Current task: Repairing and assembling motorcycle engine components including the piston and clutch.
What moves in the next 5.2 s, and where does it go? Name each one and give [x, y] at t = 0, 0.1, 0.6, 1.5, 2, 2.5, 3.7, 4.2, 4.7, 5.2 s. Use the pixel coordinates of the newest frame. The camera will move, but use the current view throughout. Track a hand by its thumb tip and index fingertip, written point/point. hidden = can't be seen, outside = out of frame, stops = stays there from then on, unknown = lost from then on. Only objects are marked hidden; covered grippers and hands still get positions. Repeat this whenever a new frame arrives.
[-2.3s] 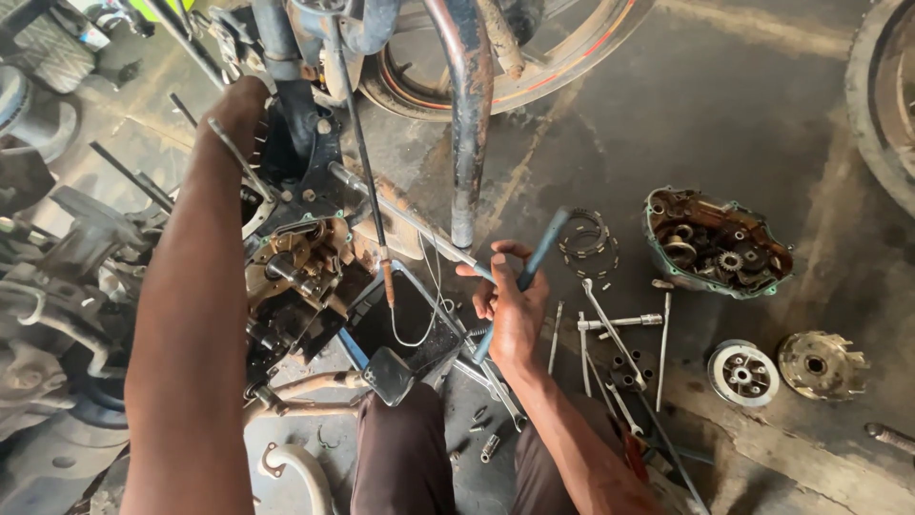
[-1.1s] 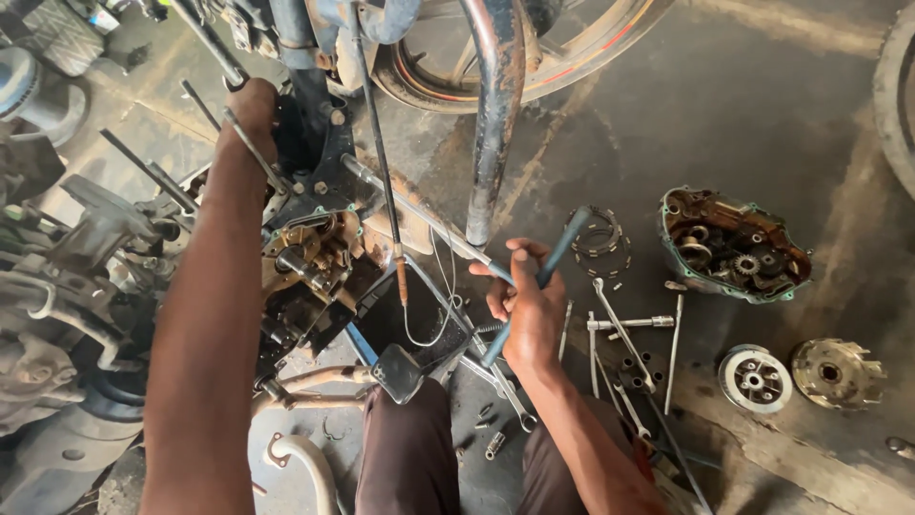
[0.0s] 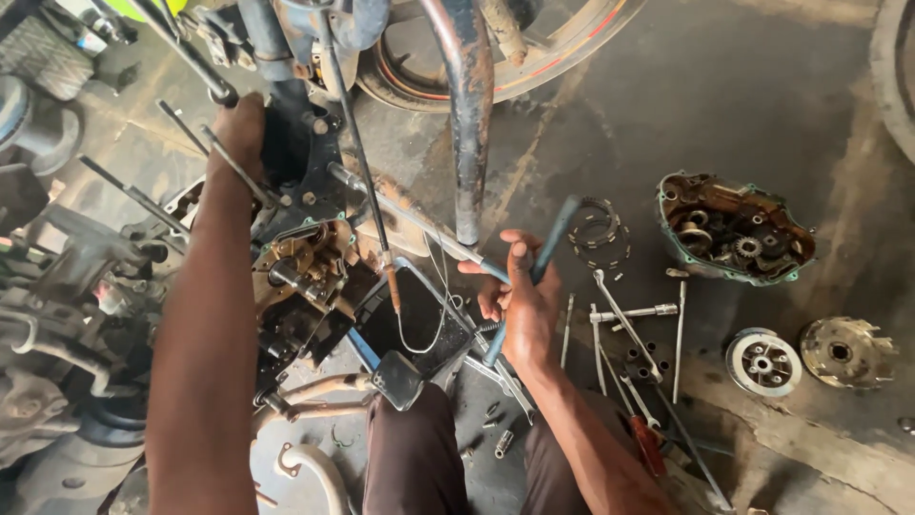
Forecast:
T-handle socket wrench with blue grip: [446, 242] [448, 238] [445, 237] [452, 237] [465, 234] [483, 229] [496, 216] stops
silver combination spanner: hidden hidden hidden hidden hidden hidden [222, 141] [210, 129] [197, 127] [204, 134]
left hand: [249, 85]/[248, 93] [247, 67]/[241, 98] [228, 83]/[252, 93] [270, 77]/[274, 111] [246, 49]/[270, 110] [235, 52]/[249, 78] [259, 144]/[265, 139] [256, 138]/[245, 135] [231, 134]/[238, 128] [240, 129]/[250, 118]
right hand: [523, 243]/[506, 235] [524, 242]/[506, 234] [519, 241]/[503, 233] [528, 242]/[507, 233] [537, 240]/[514, 233] [544, 236]/[524, 227] [559, 224]/[533, 219] [562, 224]/[537, 219] stops

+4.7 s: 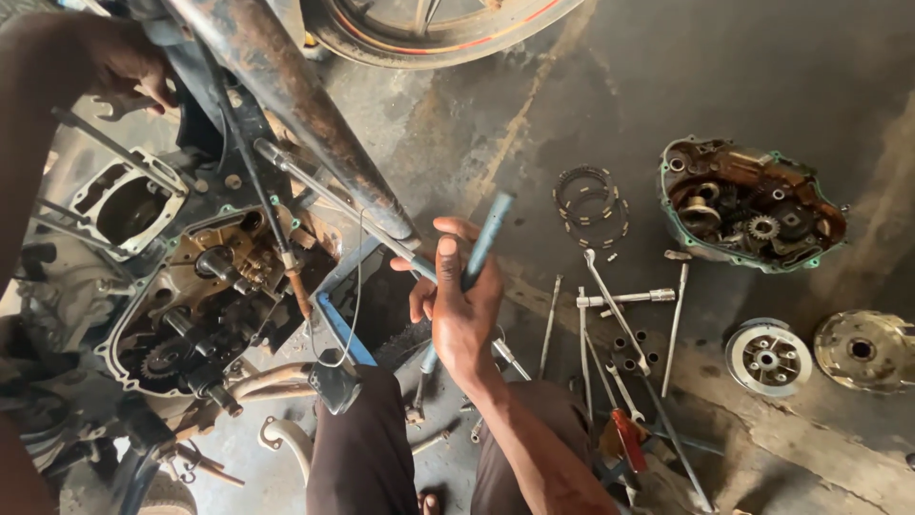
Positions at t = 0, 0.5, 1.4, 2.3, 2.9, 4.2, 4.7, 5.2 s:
T-handle socket wrench with blue grip: [369, 226] [371, 222] [368, 220] [370, 222] [369, 216] [351, 256] [342, 271] [352, 270]
silver combination spanner: [126, 100] [128, 109] [146, 131] [130, 104] [127, 97] [166, 112] stops
left hand: [164, 106]/[172, 98] [166, 102]/[180, 87] [147, 120]/[166, 111] [180, 101]/[185, 100] [179, 105]/[169, 90] [129, 41]/[130, 34] [377, 433]/[341, 398] [463, 344]/[459, 332]
right hand: [451, 241]/[437, 226] [455, 239]/[441, 222] [453, 237]/[439, 221] [456, 240]/[441, 223] [457, 241]/[448, 224] [468, 256]/[440, 226] [484, 196]/[463, 232] [462, 214]/[470, 255]

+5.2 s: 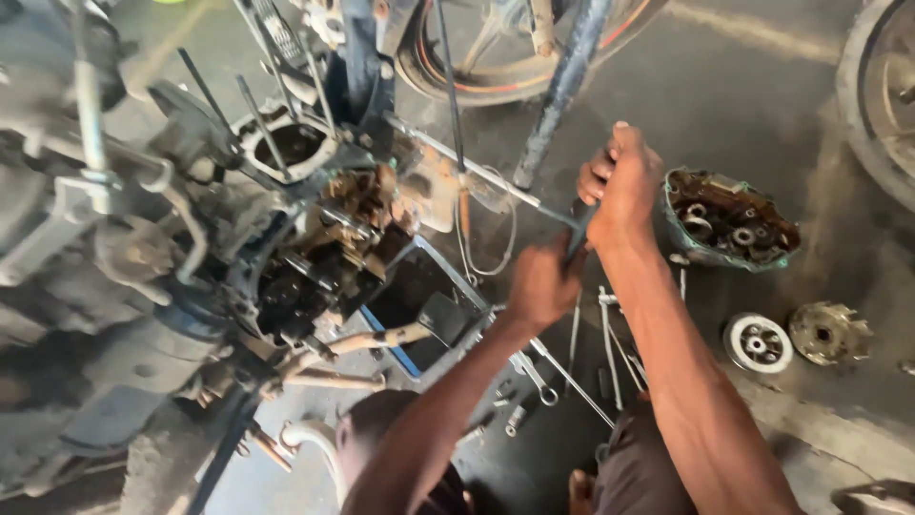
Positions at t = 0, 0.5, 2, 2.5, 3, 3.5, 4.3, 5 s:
T-handle socket wrench with blue grip: [503, 185] [494, 178] [480, 186] [473, 183] [471, 185] [462, 185] [489, 161] [486, 146]
left hand: [586, 242]/[575, 239] [582, 247]/[575, 240] [587, 234]/[577, 230] [593, 221]/[580, 211] [593, 219]/[583, 208] [571, 193]/[582, 190] [611, 193]/[580, 203] [586, 178]/[577, 165]
right hand: [623, 120]/[622, 151] [616, 124]/[618, 158] [566, 173]/[572, 216] [542, 200]/[553, 241] [535, 197]/[545, 239] [508, 242]/[531, 265] [590, 170]/[564, 186] [611, 154]/[594, 166]

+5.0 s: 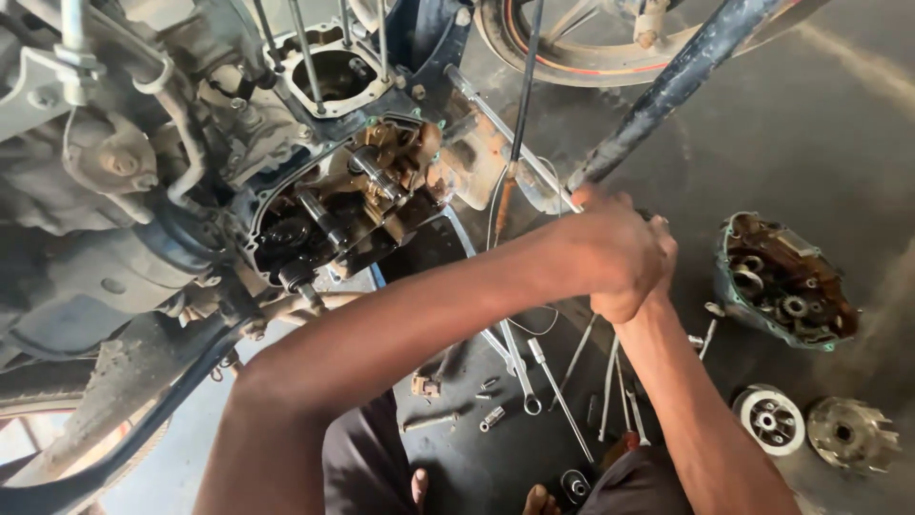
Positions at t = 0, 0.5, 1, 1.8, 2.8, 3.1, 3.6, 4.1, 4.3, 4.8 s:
T-handle socket wrench with blue grip: [540, 167] [525, 182] [506, 220] [532, 222] [560, 233] [546, 238] [536, 286] [546, 364] [536, 328] [527, 255]
left hand: [646, 240]/[640, 221] [608, 294]/[615, 269] [629, 309]/[621, 276] [661, 281]/[670, 290] [637, 330]/[647, 290] [637, 327]/[642, 301] [545, 367]/[542, 342] [501, 293]/[500, 273] [506, 288]/[486, 248] [530, 272]/[499, 219]
right hand: [678, 215]/[655, 224] [703, 201]/[671, 224] [654, 307]/[613, 323] [633, 273]/[619, 262] [799, 228]/[720, 261] [707, 280]/[651, 283] [614, 345]/[604, 342] [624, 432]/[622, 412] [608, 400]/[622, 372] [618, 310]/[623, 278]

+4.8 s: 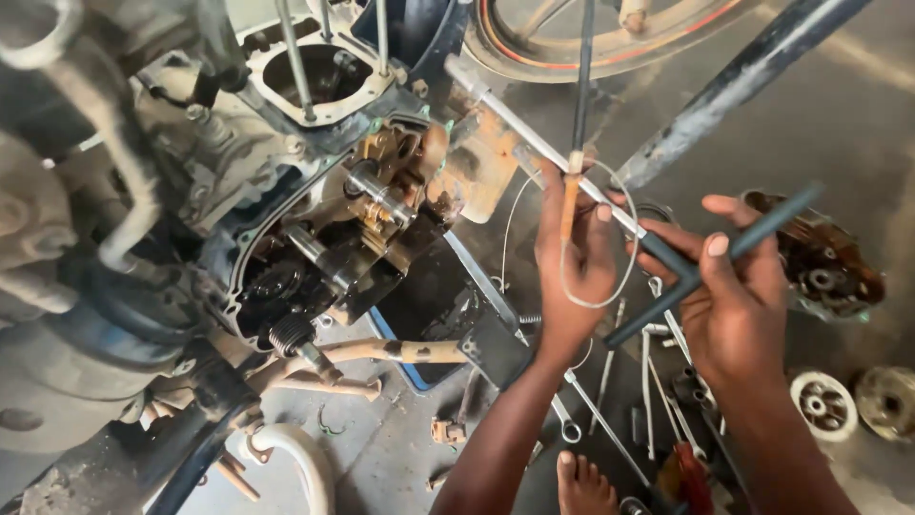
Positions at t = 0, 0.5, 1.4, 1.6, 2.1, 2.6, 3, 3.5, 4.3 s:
T-handle socket wrench with blue grip: [593, 192] [625, 188] [578, 189] [578, 185] [576, 187] [664, 312] [652, 331] [642, 319] [638, 307]
left hand: [604, 208]/[553, 154] [613, 202]/[564, 149] [571, 208]/[538, 156] [566, 208]/[534, 158] [432, 301]/[425, 291] [335, 284]/[304, 287] [333, 291]/[306, 290] [329, 300]/[308, 301] [329, 290]/[310, 272]
right hand: [720, 236]/[712, 201] [732, 224]/[722, 191] [670, 217]/[648, 207] [665, 220]/[646, 212] [677, 219]/[647, 206] [760, 337]/[721, 335] [733, 337]/[720, 337] [705, 334]/[702, 329] [693, 331]/[689, 326]

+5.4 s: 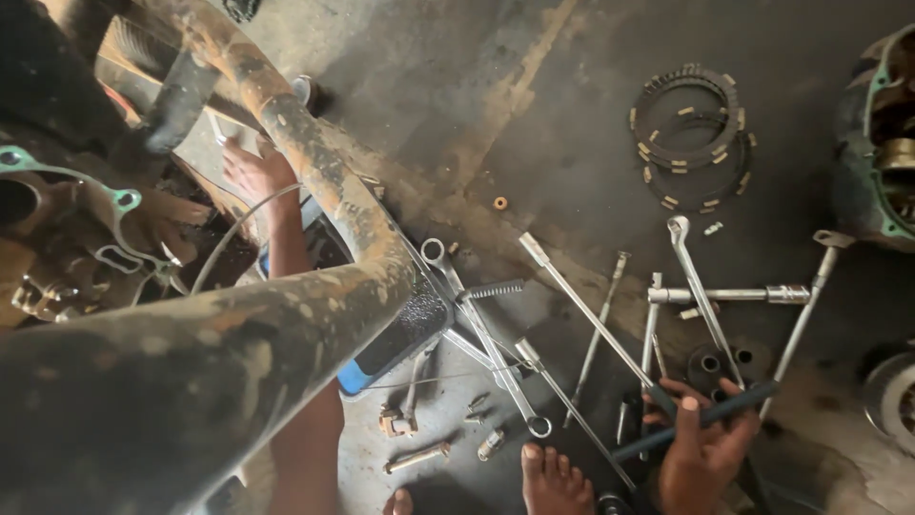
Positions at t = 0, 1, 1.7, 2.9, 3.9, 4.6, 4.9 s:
T-handle socket wrench with blue grip: [612, 340] [622, 344] [607, 352] [585, 357] [585, 357] [585, 357] hidden
silver combination spanner: [220, 134] [242, 149] [294, 313] [410, 469] [329, 129] outside outside
left hand: [264, 138]/[237, 135] [477, 244]/[492, 243] [416, 380]/[427, 377] outside/[394, 481] outside unknown
right hand: [690, 402]/[729, 384] [697, 402]/[734, 382] [632, 435]/[646, 401] [459, 492]/[460, 482] [426, 237]/[412, 213] outside outside

